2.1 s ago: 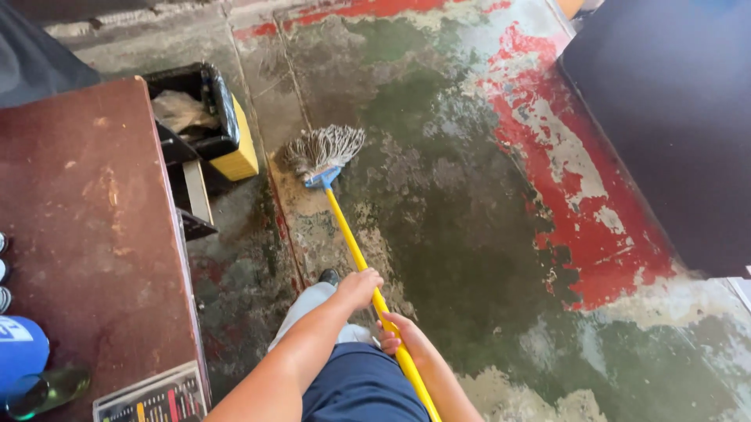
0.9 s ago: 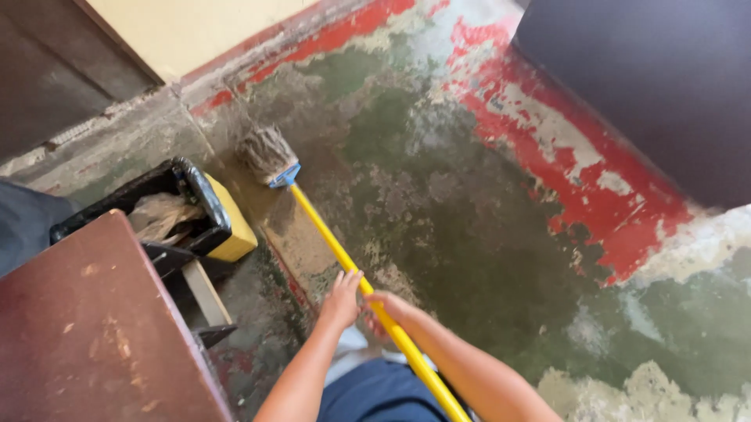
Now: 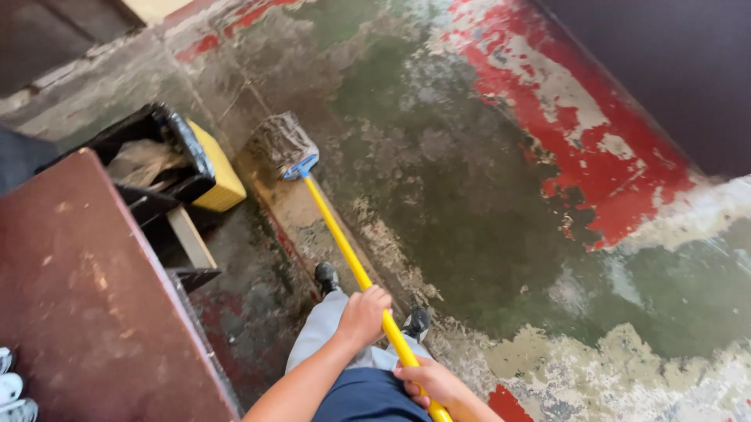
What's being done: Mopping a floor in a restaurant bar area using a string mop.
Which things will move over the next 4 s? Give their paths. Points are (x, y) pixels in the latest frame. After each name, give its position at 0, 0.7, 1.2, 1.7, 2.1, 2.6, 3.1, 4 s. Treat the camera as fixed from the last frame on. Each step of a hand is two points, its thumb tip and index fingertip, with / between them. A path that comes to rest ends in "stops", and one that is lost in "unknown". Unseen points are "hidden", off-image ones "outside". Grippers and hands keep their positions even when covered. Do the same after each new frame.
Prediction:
string mop with yellow handle: (344, 245) (333, 220) (334, 243) (349, 291) (337, 273) (329, 248) (343, 277) (391, 377)
left hand: (390, 313)/(386, 310) (368, 266)/(369, 261) (376, 297)/(376, 294) (395, 356)/(395, 350) (375, 315)/(374, 315) (363, 296)/(365, 288) (379, 326)/(381, 322) outside
right hand: (398, 372)/(399, 372) (372, 281)/(369, 289) (389, 335)/(390, 341) (412, 403)/(405, 402) (386, 360)/(392, 364) (371, 308)/(367, 317) (391, 342)/(388, 355) outside

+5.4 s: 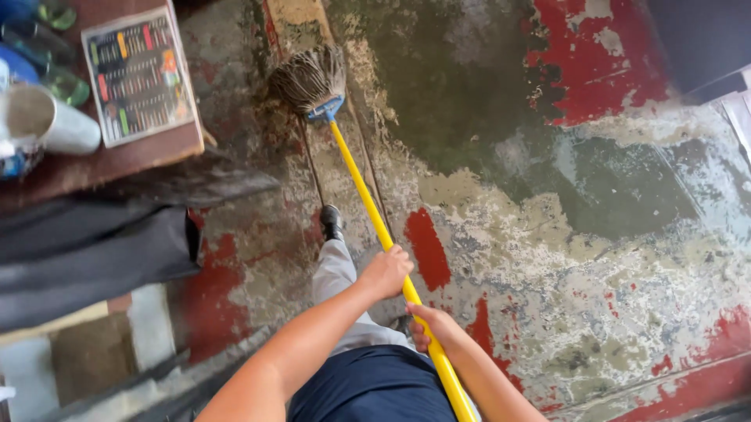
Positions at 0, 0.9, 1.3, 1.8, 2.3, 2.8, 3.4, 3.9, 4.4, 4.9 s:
string mop with yellow handle: (368, 203) (371, 189) (371, 196) (367, 212) (370, 238) (377, 222) (379, 175) (387, 147) (330, 177) (352, 166)
left hand: (404, 277)/(404, 275) (401, 242)/(401, 241) (393, 242)/(395, 238) (399, 262)/(399, 257) (413, 285)/(409, 279) (418, 257)/(418, 256) (430, 198)/(428, 188) (447, 146)/(440, 151) (385, 154)/(381, 157) (409, 163)/(381, 150)
right hand: (412, 304)/(411, 313) (402, 267)/(408, 278) (406, 285)/(409, 290) (415, 311)/(418, 317) (430, 327)/(435, 336) (432, 270)/(430, 283) (434, 195)/(440, 202) (470, 154)/(479, 149) (422, 159)/(422, 159) (404, 141)/(416, 148)

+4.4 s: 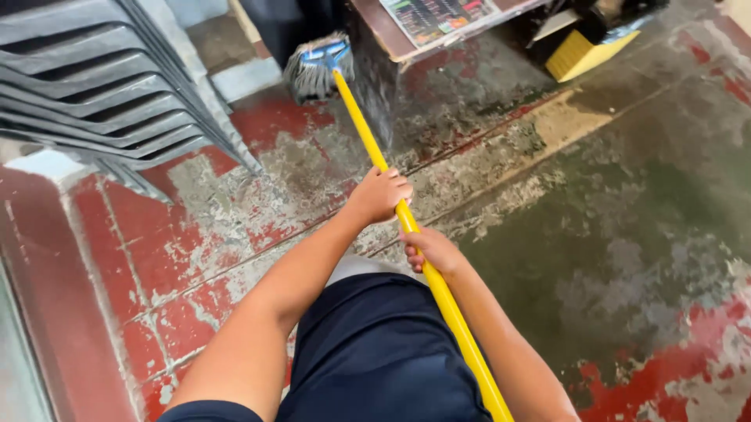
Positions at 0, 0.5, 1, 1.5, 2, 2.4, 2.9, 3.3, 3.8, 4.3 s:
string mop with yellow handle: (374, 152) (399, 179) (400, 199) (386, 188) (350, 145) (341, 181) (381, 227) (376, 219) (305, 153) (296, 155)
left hand: (407, 203)/(402, 199) (410, 233)/(420, 205) (439, 267)/(437, 252) (416, 230)/(416, 224) (383, 181)/(387, 177) (379, 219)/(381, 215) (428, 283)/(425, 272) (415, 267)/(416, 262) (339, 187)/(340, 182) (331, 198)/(331, 182)
right hand: (403, 237)/(404, 238) (428, 225)/(424, 237) (455, 279)/(455, 283) (427, 257)/(432, 257) (390, 193)/(396, 200) (386, 237)/(393, 251) (447, 300)/(438, 310) (428, 292)/(430, 296) (344, 208)/(350, 216) (335, 203)/(336, 208)

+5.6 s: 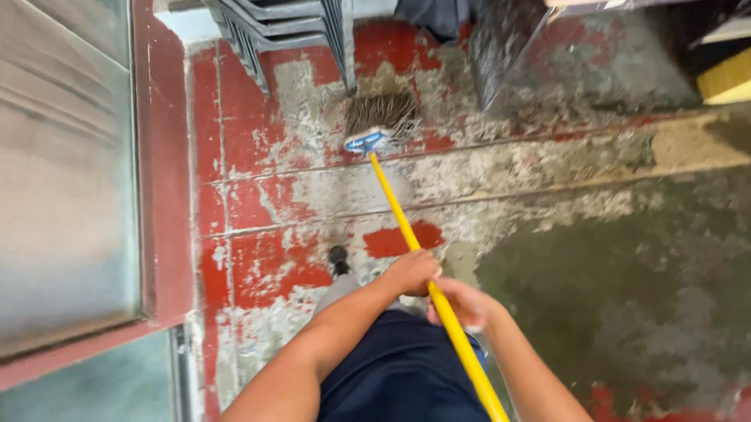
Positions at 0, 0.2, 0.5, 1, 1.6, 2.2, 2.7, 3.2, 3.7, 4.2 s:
string mop with yellow handle: (402, 222) (388, 230) (367, 225) (347, 220) (370, 228) (377, 209) (340, 142) (342, 143) (346, 177) (360, 202)
left hand: (431, 291)/(429, 283) (416, 295)/(417, 289) (390, 284)/(390, 279) (378, 286)/(372, 284) (390, 295)/(396, 278) (389, 272)/(398, 254) (348, 190)/(359, 175) (343, 207)/(358, 169) (367, 233)/(378, 215) (385, 282)/(387, 272)
right hand: (431, 278)/(424, 301) (409, 286)/(408, 304) (385, 309)/(393, 314) (362, 324)/(372, 328) (395, 321)/(394, 323) (390, 293)/(397, 304) (349, 194)/(352, 204) (360, 188)/(354, 192) (373, 265)/(370, 265) (389, 316)/(387, 297)

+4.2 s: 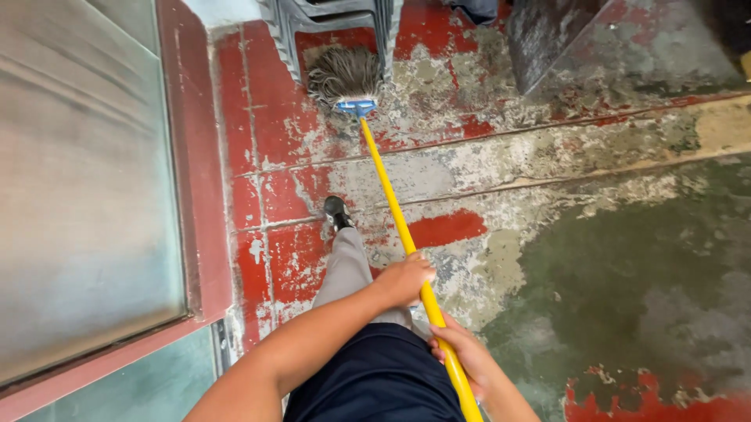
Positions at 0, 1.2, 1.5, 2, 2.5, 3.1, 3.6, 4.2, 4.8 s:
string mop with yellow handle: (395, 209) (340, 145) (348, 175) (376, 246) (355, 204) (344, 166) (354, 193) (377, 278) (379, 289)
left hand: (421, 291)/(424, 281) (367, 203)/(366, 191) (385, 239)/(376, 227) (405, 333)/(398, 313) (377, 279)/(374, 269) (361, 221)/(365, 217) (378, 246)/(380, 245) (403, 327)/(403, 326) (409, 340)/(410, 334)
right hand: (433, 329)/(427, 307) (365, 222)/(362, 227) (377, 268)/(373, 267) (397, 368)/(388, 366) (358, 323)/(358, 319) (354, 252)/(352, 260) (379, 280)/(374, 287) (424, 405)/(415, 396) outside/(422, 394)

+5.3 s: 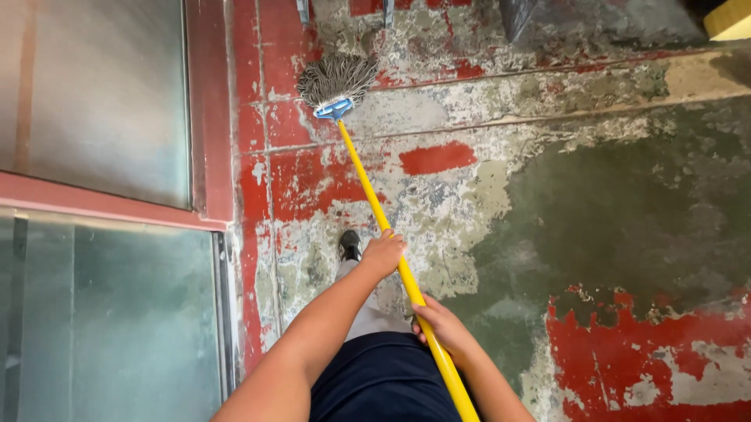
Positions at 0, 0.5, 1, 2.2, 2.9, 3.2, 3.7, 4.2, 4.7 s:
string mop with yellow handle: (374, 203) (395, 229) (369, 190) (367, 163) (384, 183) (358, 153) (309, 108) (287, 50) (257, 27)
left hand: (398, 255)/(402, 252) (420, 305)/(427, 279) (396, 244)/(400, 233) (396, 216)/(399, 207) (422, 256)/(424, 237) (397, 213)/(396, 201) (343, 162)/(348, 154) (319, 111)/(327, 102) (288, 87)/(294, 81)
right hand: (414, 309)/(409, 295) (439, 342)/(432, 345) (410, 277)/(409, 283) (410, 241)/(408, 226) (435, 277)/(434, 281) (404, 236)/(403, 238) (350, 178)/(350, 184) (324, 121)/(324, 128) (284, 95)/(287, 101)

